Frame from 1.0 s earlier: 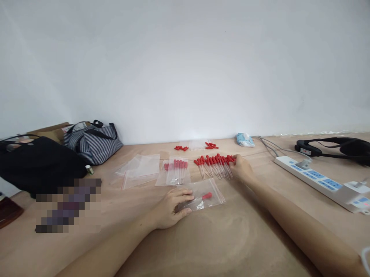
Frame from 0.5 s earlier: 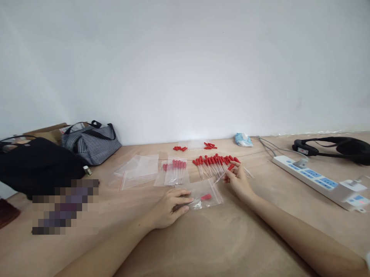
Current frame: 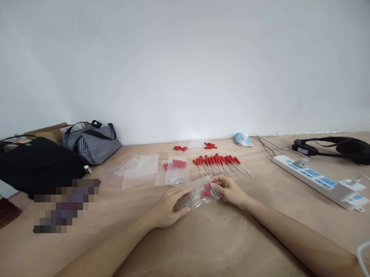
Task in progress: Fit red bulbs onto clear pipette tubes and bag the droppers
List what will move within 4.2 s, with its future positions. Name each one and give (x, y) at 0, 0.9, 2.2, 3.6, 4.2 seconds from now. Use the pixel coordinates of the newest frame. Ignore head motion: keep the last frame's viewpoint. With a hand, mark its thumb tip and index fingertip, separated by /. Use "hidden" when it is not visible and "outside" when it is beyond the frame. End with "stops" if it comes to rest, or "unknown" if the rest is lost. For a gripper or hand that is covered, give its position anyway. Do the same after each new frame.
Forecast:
red-bulb dropper: (243, 167) (244, 165) (221, 176) (197, 194) hidden
right hand: (210, 184)/(211, 185) (236, 162)/(238, 161) (220, 173)/(227, 170) (241, 165)/(242, 163) (231, 163)/(241, 152)

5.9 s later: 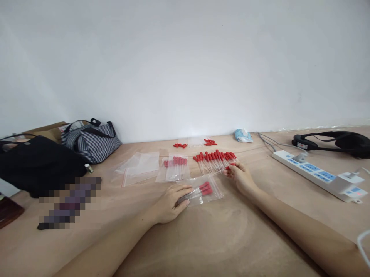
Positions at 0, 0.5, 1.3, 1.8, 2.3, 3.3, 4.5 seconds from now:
red-bulb dropper: (225, 169) (206, 179) (200, 186) (199, 187) hidden hidden hidden
red-bulb dropper: hidden hidden hidden hidden (241, 163) (225, 168) (202, 184)
left hand: (188, 202)/(195, 191) (187, 202)/(193, 183) (187, 201)/(194, 186) (186, 202)/(198, 194) (186, 202)/(196, 193) (187, 202)/(194, 194) (187, 202)/(195, 191)
right hand: (228, 165)/(231, 165) (208, 176)/(211, 174) (207, 178)/(207, 177) (208, 186)/(209, 182) (241, 161)/(242, 158) (220, 171)/(228, 153) (210, 180)/(212, 178)

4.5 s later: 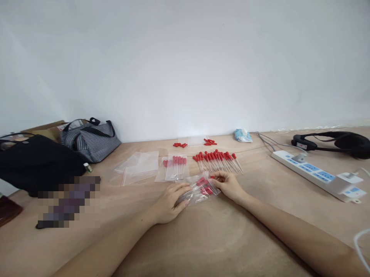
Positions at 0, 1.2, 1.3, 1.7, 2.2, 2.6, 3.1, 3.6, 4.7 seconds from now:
clear zip bag: (198, 190) (196, 190) (196, 193) (184, 197) (180, 166) stops
clear zip bag: (141, 168) (141, 168) (141, 168) (141, 168) (141, 168) (138, 170) (132, 164) (204, 191) (203, 194)
left hand: (187, 202)/(194, 191) (189, 197)/(193, 186) (190, 193)/(191, 178) (194, 190)/(192, 184) (180, 161)/(174, 153) (164, 164)/(162, 159) (143, 169)/(146, 166) (191, 188)/(195, 179) (201, 208)/(200, 188)
right hand: (209, 180)/(212, 177) (204, 185)/(209, 184) (203, 187)/(207, 185) (201, 188)/(201, 179) (208, 180)/(208, 177) (208, 181)/(207, 178) (209, 182)/(207, 179) (208, 177)/(208, 179) (209, 190)/(212, 183)

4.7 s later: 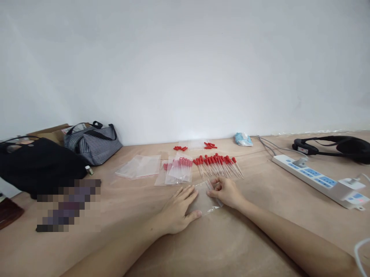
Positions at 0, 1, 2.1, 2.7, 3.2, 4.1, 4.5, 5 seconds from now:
red-bulb dropper: (238, 166) (238, 166) (239, 161) (223, 177) (205, 192) (203, 198) stops
left hand: (200, 212)/(200, 192) (196, 207)/(198, 189) (195, 208)/(197, 191) (195, 208)/(197, 190) (195, 208)/(198, 190) (190, 206)/(194, 199) (193, 216)/(195, 197) (192, 216)/(195, 196)
right hand: (209, 194)/(212, 187) (209, 188)/(218, 194) (235, 158)/(238, 154) (223, 172)/(225, 169) (212, 188)/(212, 191) (230, 163)/(230, 162) (230, 162)/(230, 160) (231, 163)/(233, 163)

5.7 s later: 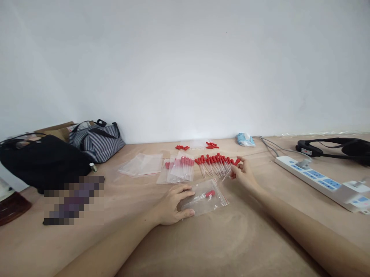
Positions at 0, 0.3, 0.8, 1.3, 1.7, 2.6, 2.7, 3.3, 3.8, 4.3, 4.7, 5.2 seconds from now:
red-bulb dropper: (232, 169) (225, 176) (203, 191) (202, 194) (202, 194) (202, 194) (202, 194) hidden hidden hidden hidden hidden
red-bulb dropper: hidden hidden hidden (236, 168) (237, 167) (229, 174) (230, 173) (208, 188) (201, 192) (200, 192) hidden hidden
red-bulb dropper: hidden hidden hidden hidden hidden hidden hidden hidden (232, 166) (233, 166) (236, 163) (228, 174)
right hand: (230, 165)/(236, 157) (226, 172)/(229, 170) (212, 186)/(209, 189) (218, 178)/(220, 182) (235, 164)/(238, 163) (228, 171)/(235, 166) (228, 171)/(236, 166) (212, 185)/(215, 185) (209, 185)/(212, 187) (232, 162)/(233, 162) (231, 161)/(232, 156) (226, 172)/(234, 165)

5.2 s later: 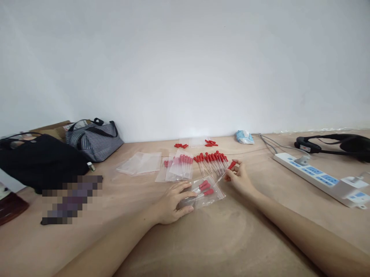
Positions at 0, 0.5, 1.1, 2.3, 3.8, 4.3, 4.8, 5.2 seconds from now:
red-bulb dropper: (227, 172) (210, 186) (204, 196) (205, 199) hidden hidden hidden hidden
right hand: (225, 169)/(232, 162) (215, 178)/(218, 179) (210, 186)/(216, 190) unknown

